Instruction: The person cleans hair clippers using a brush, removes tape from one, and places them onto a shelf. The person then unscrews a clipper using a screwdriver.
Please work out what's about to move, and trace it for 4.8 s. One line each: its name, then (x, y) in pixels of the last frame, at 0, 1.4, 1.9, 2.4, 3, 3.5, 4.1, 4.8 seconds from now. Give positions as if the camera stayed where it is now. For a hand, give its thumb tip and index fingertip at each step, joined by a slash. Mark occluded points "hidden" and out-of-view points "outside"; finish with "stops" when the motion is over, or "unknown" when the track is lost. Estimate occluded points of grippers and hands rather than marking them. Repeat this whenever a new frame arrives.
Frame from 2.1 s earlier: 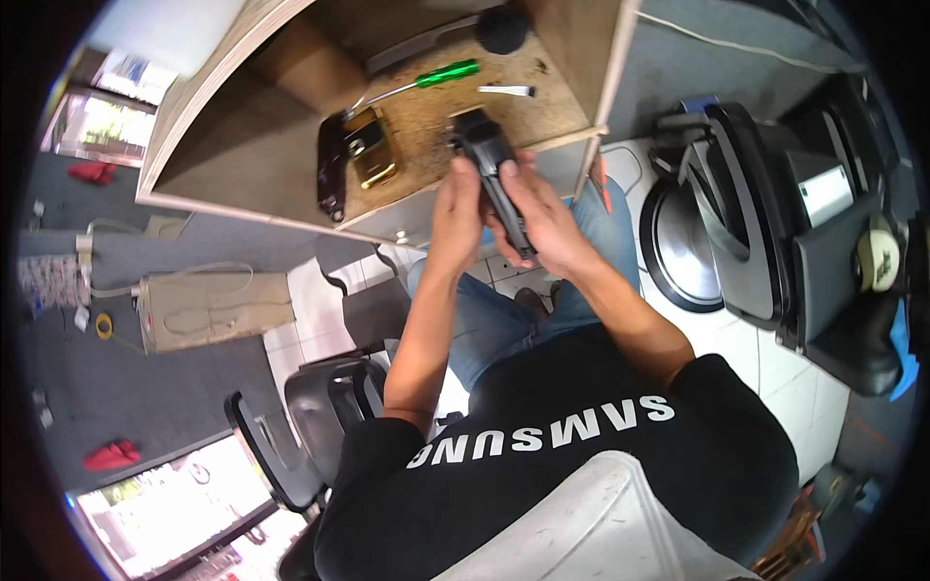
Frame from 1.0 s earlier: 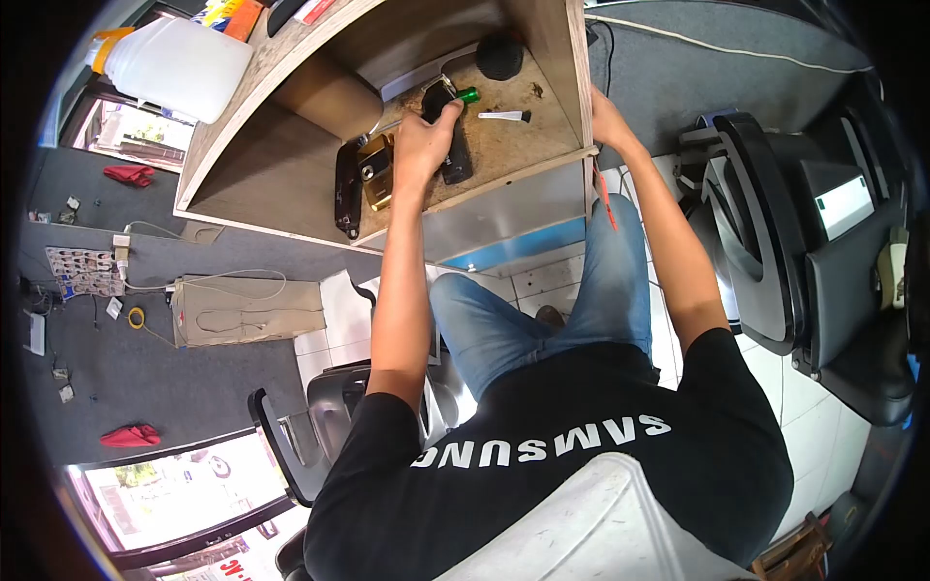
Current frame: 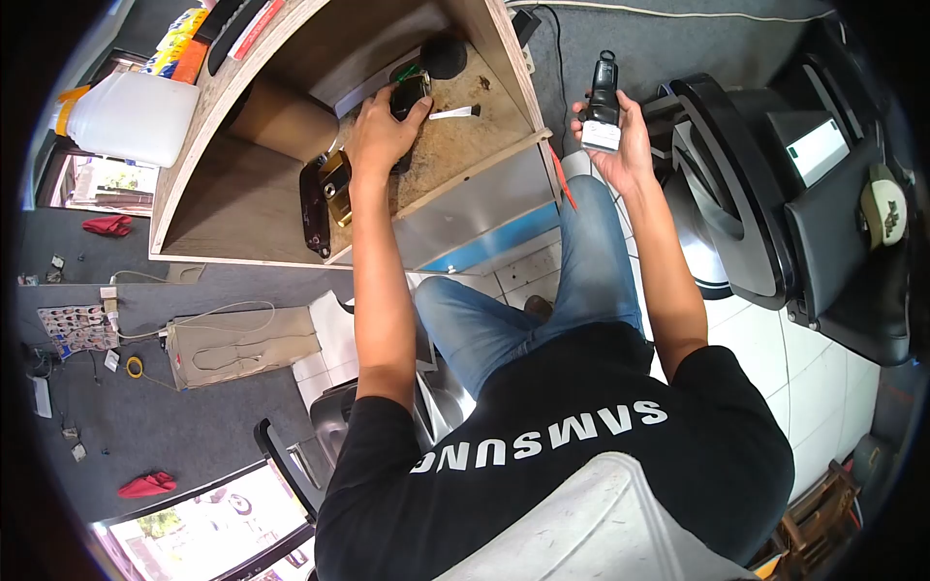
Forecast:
black hair clipper: (405, 110) (397, 135) stops
maroon hair clipper with silver blade: (602, 105) (427, 268) (447, 265) (463, 264) (460, 268) (455, 269) (459, 267) (468, 268)
small white cleaning brush: (455, 112) (440, 110) (446, 105) (483, 209) (469, 218) (457, 223) (456, 215) (450, 242)
left hand: (429, 100)/(390, 88) (437, 264)/(427, 253) (453, 261)/(441, 234) (484, 264)/(443, 238) (484, 272)/(441, 245) (479, 271)/(435, 247) (482, 269)/(440, 244) (490, 273)/(444, 240)
right hand: (622, 90)/(591, 97) (451, 103)/(452, 93) (453, 104)/(452, 93) (477, 214)/(482, 177) (471, 222)/(466, 212) (461, 227)/(453, 216) (458, 222)/(453, 211) (458, 238)/(447, 228)

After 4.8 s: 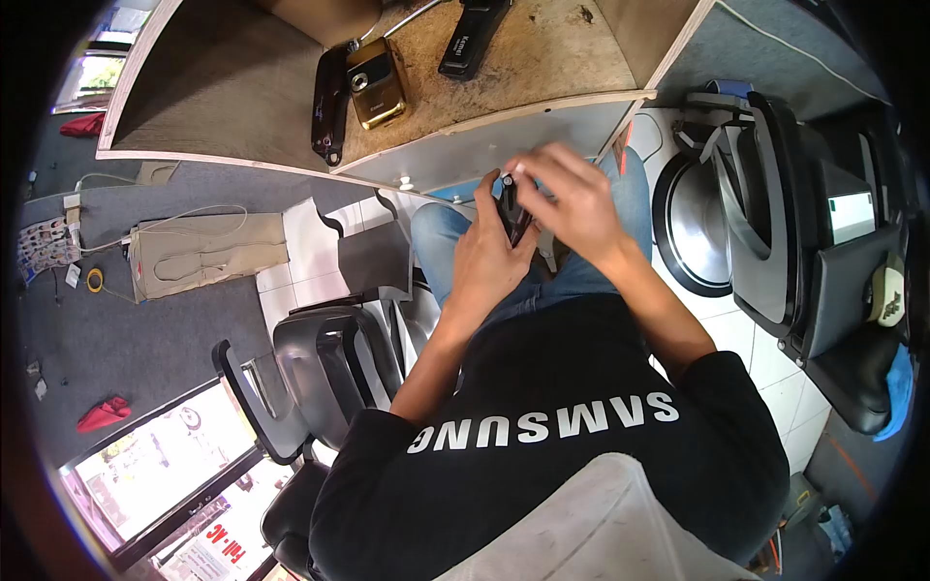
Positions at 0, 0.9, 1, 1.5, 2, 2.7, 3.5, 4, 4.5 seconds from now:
maroon hair clipper with silver blade: (511, 212) (508, 214) (515, 207) (515, 207) (514, 207) (499, 213) (500, 225) (490, 220) (486, 222)
small white cleaning brush: (510, 179) (502, 191) (519, 166) (522, 166) (530, 156) (552, 159) (543, 159) (538, 169) (534, 168)
left hand: (536, 223)/(490, 172) (532, 223)/(487, 176) (534, 221)/(488, 175) (532, 222)/(487, 178) (533, 221)/(484, 176) (527, 213)/(488, 186) (459, 196)/(520, 224) (450, 191)/(513, 198) (443, 192)/(512, 222)
right hand: (523, 177)/(515, 162) (520, 188)/(510, 176) (525, 178)/(516, 165) (524, 180)/(517, 167) (527, 166)/(525, 157) (550, 157)/(551, 148) (551, 160)/(552, 149) (545, 176)/(545, 164) (531, 168)/(526, 161)

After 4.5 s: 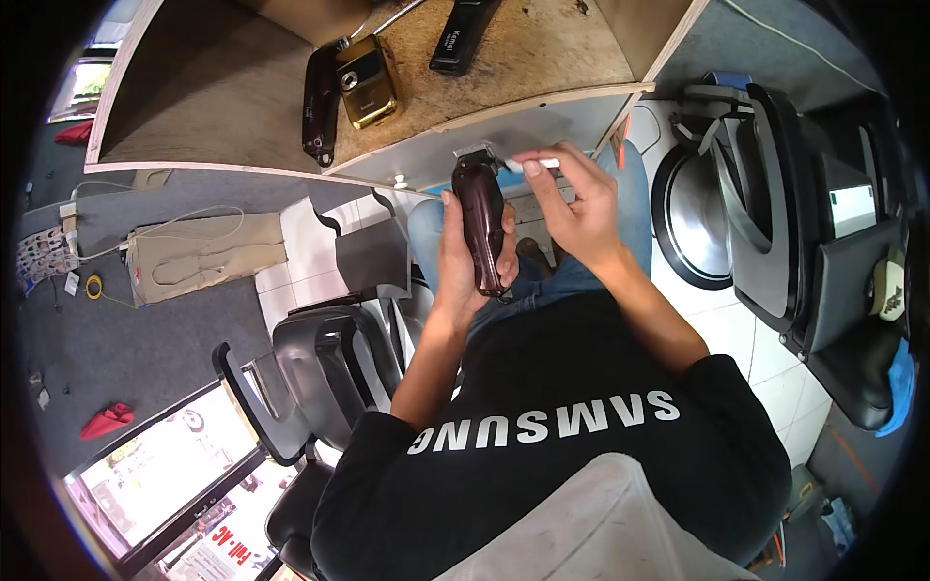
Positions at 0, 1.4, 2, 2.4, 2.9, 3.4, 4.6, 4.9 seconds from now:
maroon hair clipper with silver blade: (481, 221) (490, 225) (490, 222) (482, 222) (497, 220) (499, 211) (510, 213) (517, 212)
small white cleaning brush: (529, 164) (530, 165) (535, 170) (530, 193) (511, 192) (531, 168) (525, 184) (533, 170)
left hand: (437, 191)/(508, 220) (445, 191)/(512, 218) (439, 190)/(512, 217) (433, 192)/(505, 218) (469, 192)/(496, 187) (493, 195)/(477, 166) (535, 220)/(503, 190) (536, 221)/(502, 181)
right hand: (527, 165)/(521, 158) (523, 163)/(524, 165) (530, 164)/(529, 168) (523, 188)/(519, 194) (505, 187)/(504, 186) (526, 168)/(519, 167) (517, 188)/(523, 185) (527, 168)/(526, 172)

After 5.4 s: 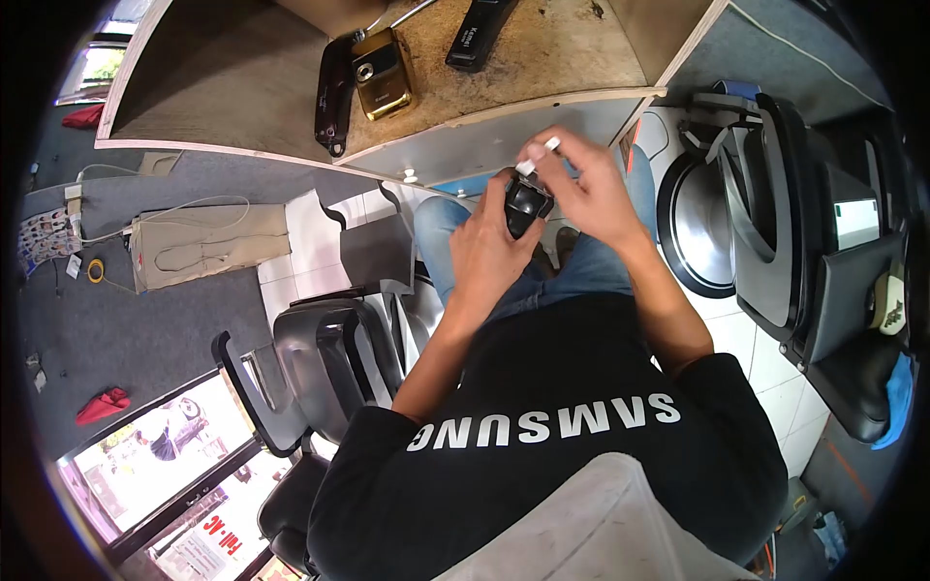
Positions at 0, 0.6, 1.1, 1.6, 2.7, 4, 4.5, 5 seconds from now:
maroon hair clipper with silver blade: (525, 208) (513, 204) (517, 204) (518, 208) (504, 209) (512, 230) (491, 228) (473, 224)
small white cleaning brush: (538, 155) (546, 165) (549, 164) (533, 184) (550, 178) (567, 132) (553, 141) (572, 46)
left hand: (539, 219)/(509, 173) (538, 209)/(499, 170) (543, 216)/(506, 178) (545, 217)/(504, 176) (540, 213)/(494, 181) (487, 193)/(549, 196) (449, 193)/(541, 194) (419, 195)/(520, 182)
right hand: (532, 157)/(530, 161) (549, 154)/(549, 158) (542, 165)/(539, 163) (534, 189)/(535, 184) (541, 183)/(539, 185) (569, 123)/(554, 130) (551, 142)/(543, 144) (566, 57)/(563, 40)

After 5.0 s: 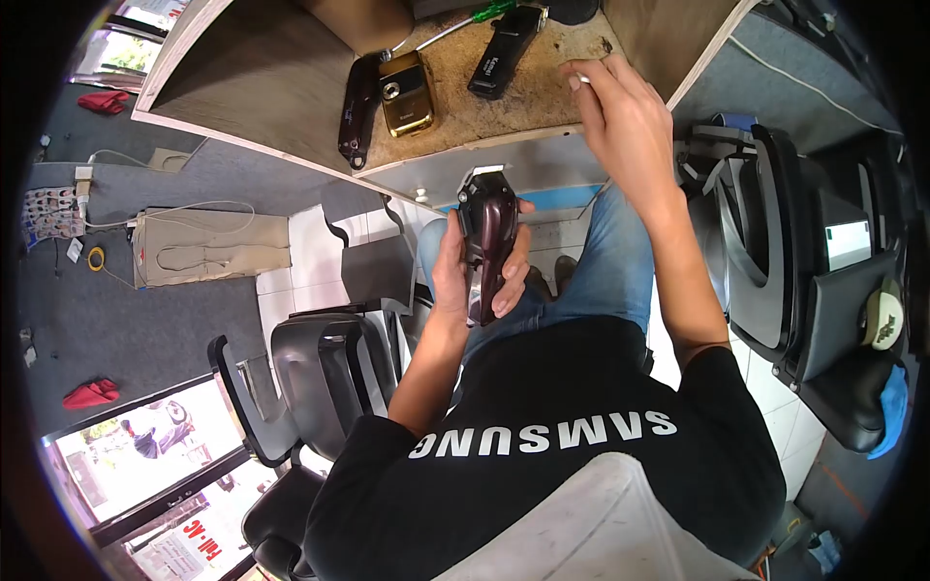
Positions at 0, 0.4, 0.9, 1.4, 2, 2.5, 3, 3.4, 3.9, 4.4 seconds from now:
black hair clipper: (504, 52) (494, 51) (503, 46) (508, 48) (529, 38) stops
maroon hair clipper with silver blade: (487, 240) (489, 262) (477, 260) (458, 229) (469, 187) (472, 132) (436, 145) (436, 221) (444, 261) (442, 116)
dark maroon hair clipper: (359, 109) (359, 109) (359, 109) (359, 109) (359, 109) (359, 109) (359, 109) (359, 109) (352, 126) (326, 129)
small white cleaning brush: (583, 80) (579, 43) stops
left hand: (438, 209)/(531, 203) (454, 231)/(525, 223) (448, 242)/(505, 219) (398, 199)/(494, 187) (392, 162)/(503, 177) (445, 92)/(478, 87) (429, 109)/(440, 111) (416, 193)/(442, 193) (422, 231)/(443, 227) (422, 128)/(394, 93)
right hand: (578, 90)/(576, 74) (501, 92)/(498, 64) (483, 78)/(501, 62) (499, 71)/(500, 47) (533, 68)/(521, 45) (533, 62)/(525, 38) (532, 45)/(528, 31) (397, 50)/(378, 42) (365, 96)/(336, 99) (441, 132)/(448, 126)

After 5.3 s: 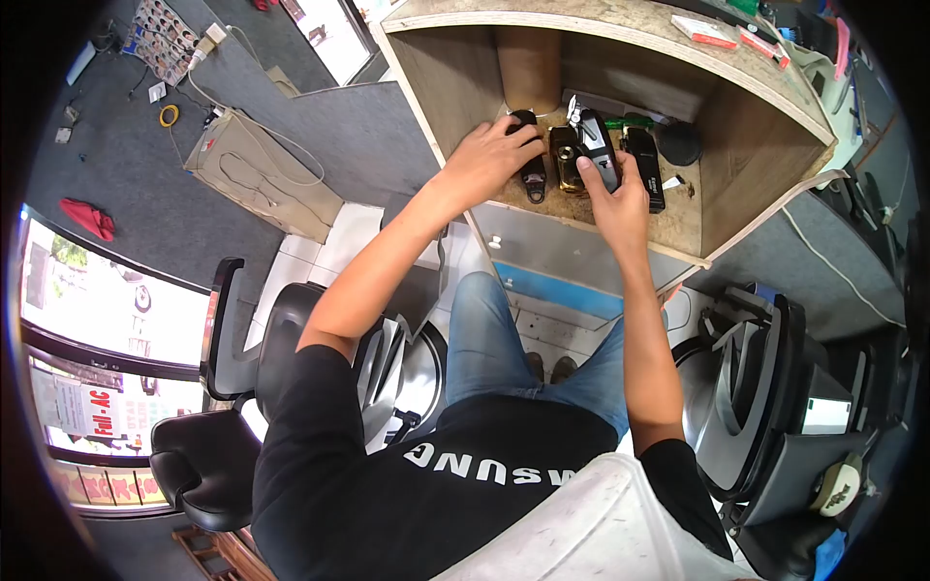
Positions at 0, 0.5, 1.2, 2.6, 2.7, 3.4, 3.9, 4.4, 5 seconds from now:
dark maroon hair clipper: (529, 157) (537, 150) (395, 208) (443, 182) (444, 179) (448, 182) (450, 184) stops
left hand: (507, 163)/(541, 145) (524, 150)/(545, 142) (417, 193)/(400, 190) (456, 186)/(445, 158) (457, 184)/(446, 157) (460, 186)/(446, 162) (461, 199)/(448, 161) (463, 208)/(454, 166) (462, 206)/(460, 171)

